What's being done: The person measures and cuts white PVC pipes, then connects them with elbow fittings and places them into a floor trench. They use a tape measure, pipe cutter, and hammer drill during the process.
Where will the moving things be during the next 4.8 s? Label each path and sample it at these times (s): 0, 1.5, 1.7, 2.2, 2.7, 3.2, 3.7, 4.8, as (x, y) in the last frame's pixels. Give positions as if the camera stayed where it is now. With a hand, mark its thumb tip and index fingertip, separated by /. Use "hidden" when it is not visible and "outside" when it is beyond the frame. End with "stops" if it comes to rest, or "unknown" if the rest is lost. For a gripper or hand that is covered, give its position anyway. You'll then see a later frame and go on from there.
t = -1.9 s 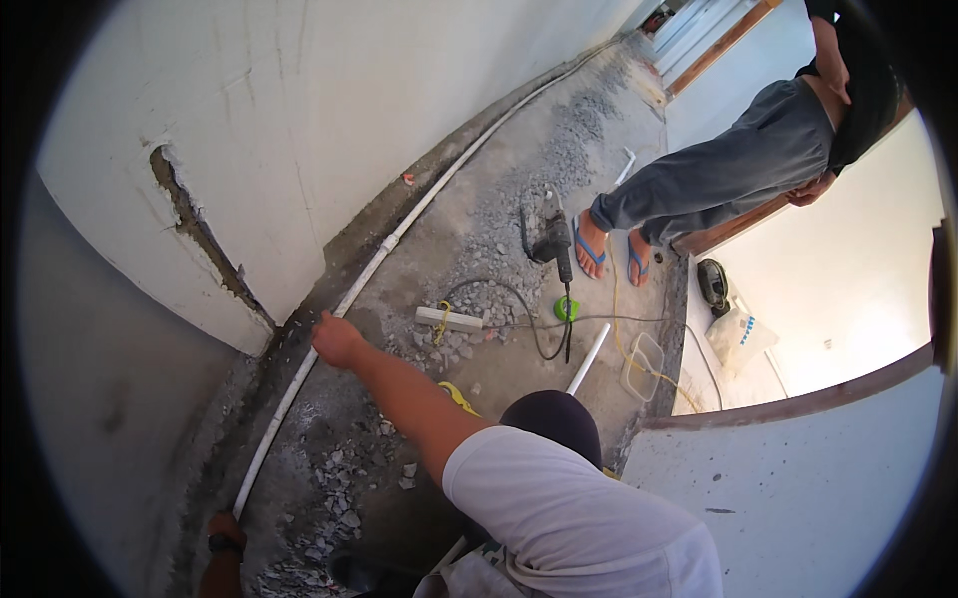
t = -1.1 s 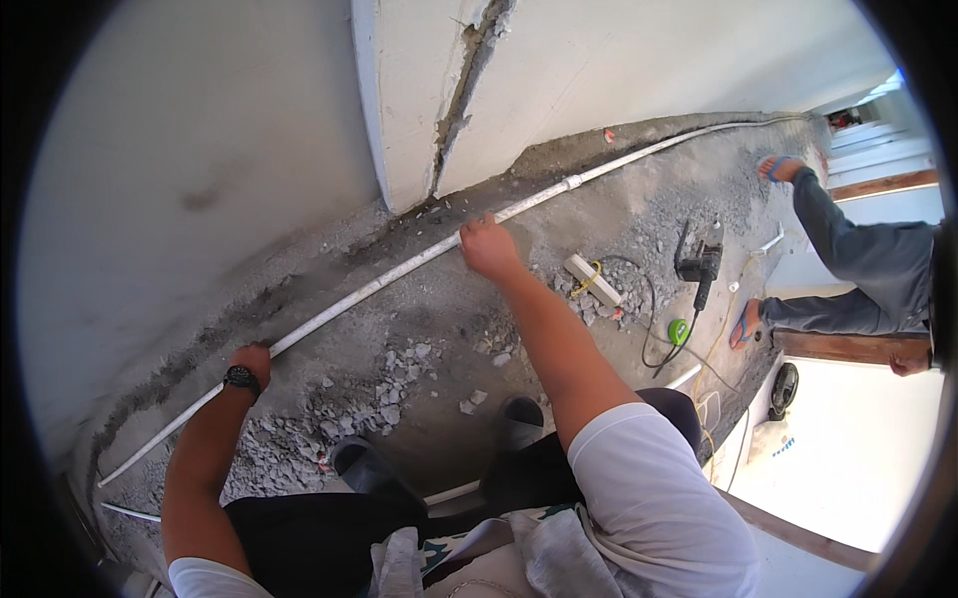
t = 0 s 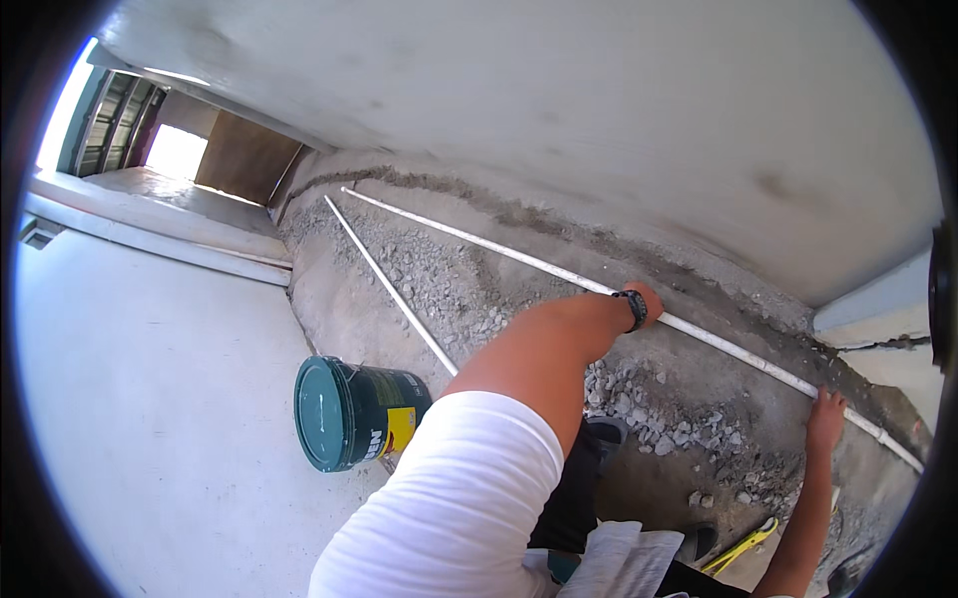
long white pipe with fittings: (802, 386) (816, 377) (825, 374) (834, 380) (841, 380) (839, 380) (845, 382) (850, 389)
left hand: (645, 316)/(647, 313) (658, 309)/(660, 300) (663, 299)/(665, 292) (672, 300)/(674, 293) (682, 300)/(683, 293) (680, 300)/(684, 293) (677, 299)/(680, 291) (673, 301)/(674, 292)
right hand: (823, 410)/(826, 386) (820, 398)/(823, 385) (835, 389)/(837, 379) (847, 394)/(848, 384) (854, 392)/(853, 389) (853, 392)/(859, 386) (848, 405)/(862, 385) (862, 405)/(862, 398)

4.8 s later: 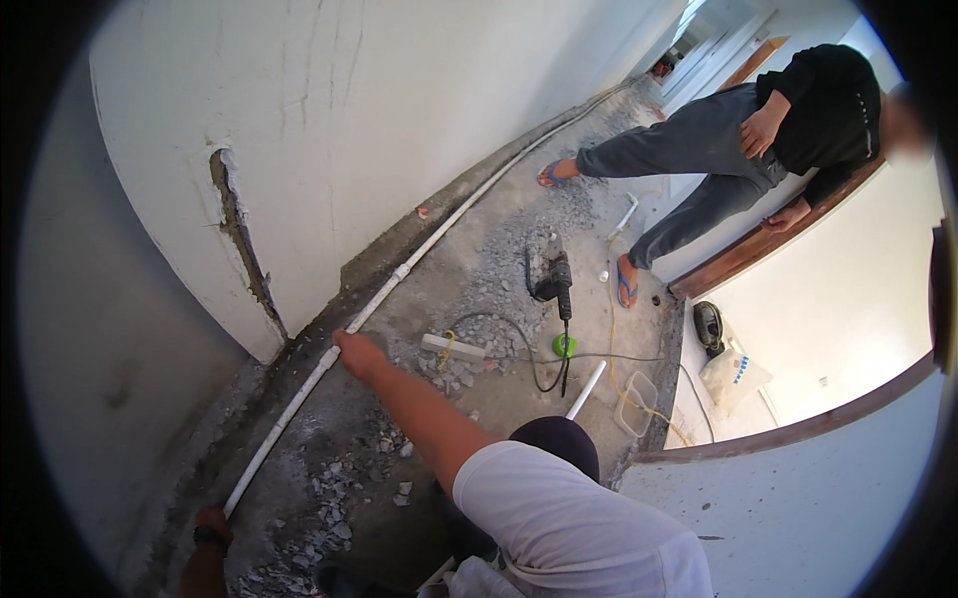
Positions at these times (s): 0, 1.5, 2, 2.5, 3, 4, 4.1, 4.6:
long white pipe with fittings: (331, 356) (326, 364) (305, 434) (308, 440) (304, 396) (314, 381) stops
left hand: (223, 530)/(218, 524) (225, 535)/(220, 529) (234, 560)/(235, 557) (240, 561)/(241, 556) (219, 536)/(221, 537) (220, 532)/(220, 529) stops
right hand: (343, 347)/(340, 343) (340, 371)/(337, 356) (321, 407)/(335, 386) (328, 402)/(339, 382) (313, 388)/(327, 376) (322, 388)/(330, 373) (321, 390)/(330, 375) (315, 388)/(330, 375)

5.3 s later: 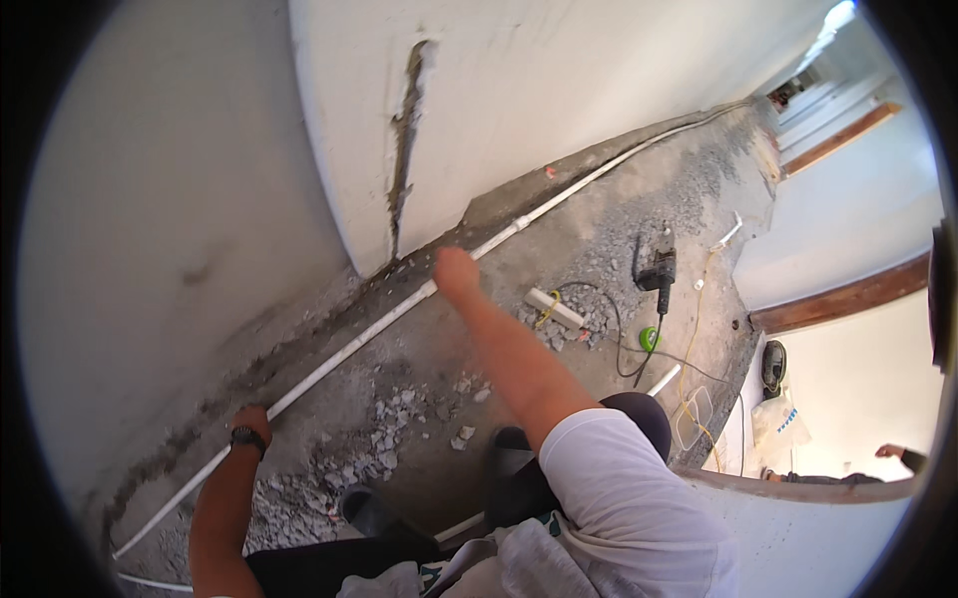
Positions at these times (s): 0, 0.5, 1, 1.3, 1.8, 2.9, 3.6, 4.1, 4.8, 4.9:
long white pipe with fittings: (427, 290) (467, 283) (450, 287) (455, 292) (439, 291) (426, 273) (427, 246) stops
green tape measure: (650, 338) (650, 338) (650, 338) (650, 338) (650, 338) (650, 338) (650, 338) (650, 338) (659, 305) (598, 294)
black pipe welding tool: (657, 268) (657, 268) (657, 268) (657, 268) (657, 268) (657, 268) (657, 268) (666, 248) (710, 238) (710, 238)
left hand: (260, 429)/(258, 420) (239, 446)/(238, 443) (210, 505)/(201, 491) (212, 508)/(205, 493) (207, 475)/(202, 463) (186, 433)/(180, 420) (221, 467)/(208, 452) (333, 380)/(316, 369) (624, 261)/(616, 265) (621, 250)/(626, 264)
right hand: (441, 264)/(441, 264) (440, 297)/(458, 292) (477, 293)/(465, 270) (474, 289)/(463, 270) (454, 277)/(450, 271) (429, 261)/(429, 251) (671, 259)/(680, 266) (660, 259)/(657, 267) (682, 287)/(695, 279) (669, 287)/(682, 264)

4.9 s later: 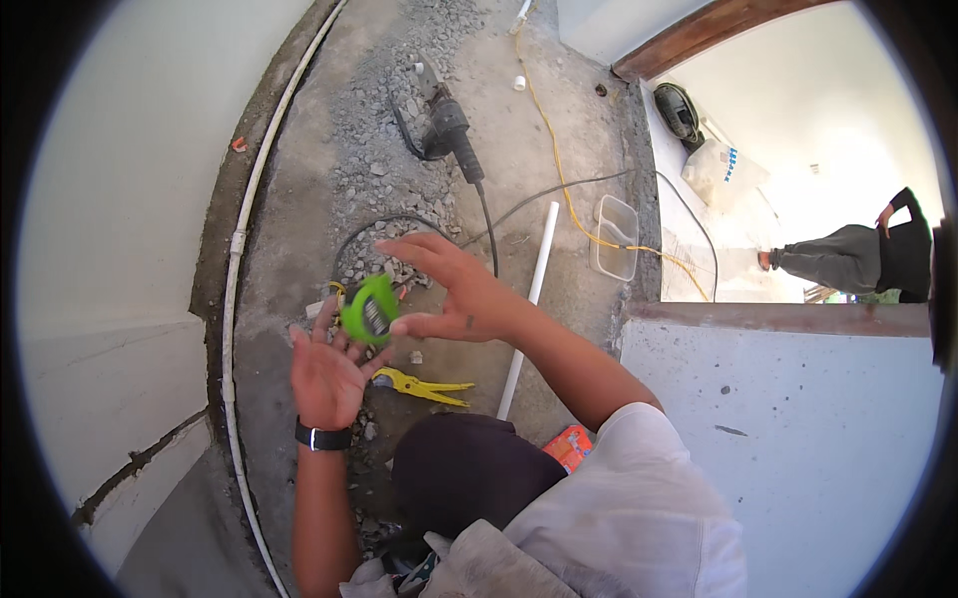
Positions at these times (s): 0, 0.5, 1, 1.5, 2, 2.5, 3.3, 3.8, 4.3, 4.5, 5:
green tape measure: (370, 309) (336, 468) outside hidden hidden hidden hidden (918, 376) hidden hidden hidden
black pipe welding tool: (445, 126) (414, 138) outside hidden hidden hidden hidden hidden hidden hidden hidden
left hand: (298, 331)/(335, 310) (302, 458)/(319, 448) outside unknown
right hand: (411, 311)/(410, 236) (425, 167)/(428, 173) (410, 7)/(430, 30) unknown

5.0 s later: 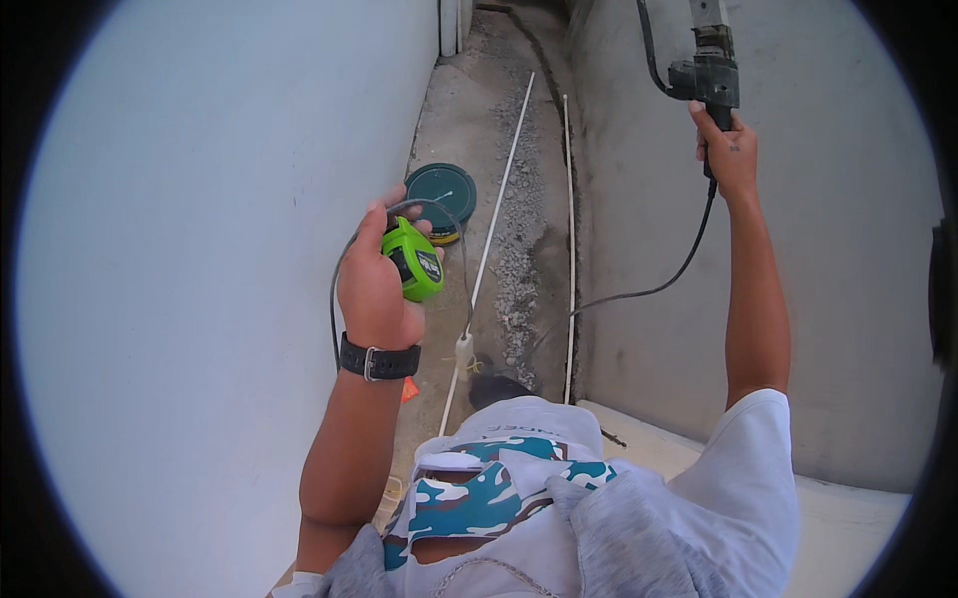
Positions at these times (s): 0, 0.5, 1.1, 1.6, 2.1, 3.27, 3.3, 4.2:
green tape measure: (412, 260) outside outside outside outside outside outside (497, 23)
black pipe welding tool: (709, 75) outside outside outside outside (542, 4) (541, 7) (545, 79)
white power strip: (465, 356) (473, 51) outside outside outside (471, 17) (468, 19) (460, 47)
left hand: (373, 206)/(402, 190) outside outside outside outside outside outside (498, 17)/(500, 21)
right hand: (695, 105)/(705, 126) outside/(620, 7) outside outside outside outside outside (548, 61)/(541, 63)

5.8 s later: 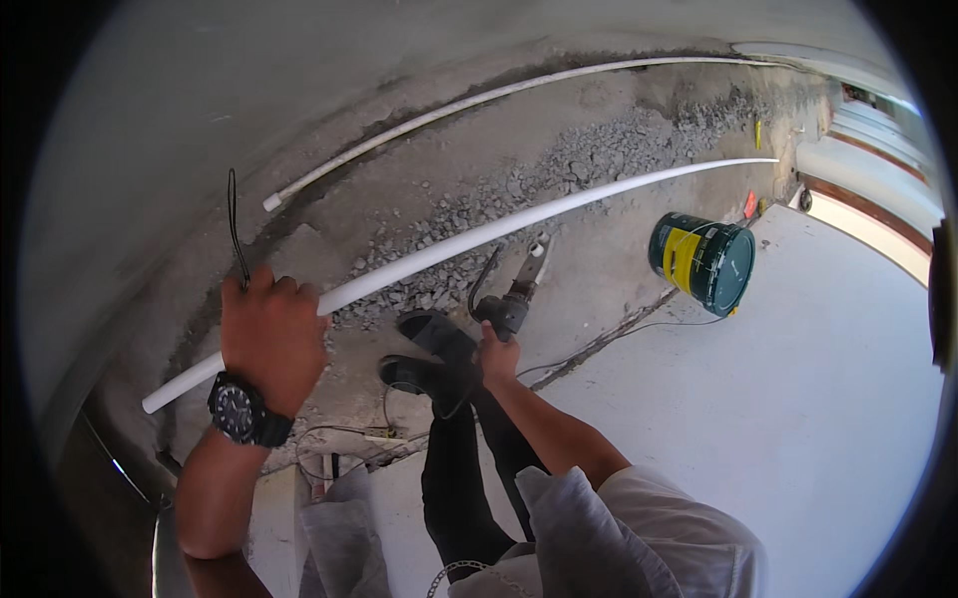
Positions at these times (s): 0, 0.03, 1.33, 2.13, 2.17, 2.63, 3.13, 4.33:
plain white pipe: (576, 199) (576, 199) (759, 297) hidden hidden hidden hidden (824, 407)
black pipe welding tool: (507, 309) (493, 306) (428, 237) stops
left hand: (312, 325)/(300, 313) (303, 336)/(290, 323) outside/(437, 593) unknown
right hand: (482, 321)/(484, 331) (471, 322)/(475, 332) (694, 318)/(739, 286) unknown

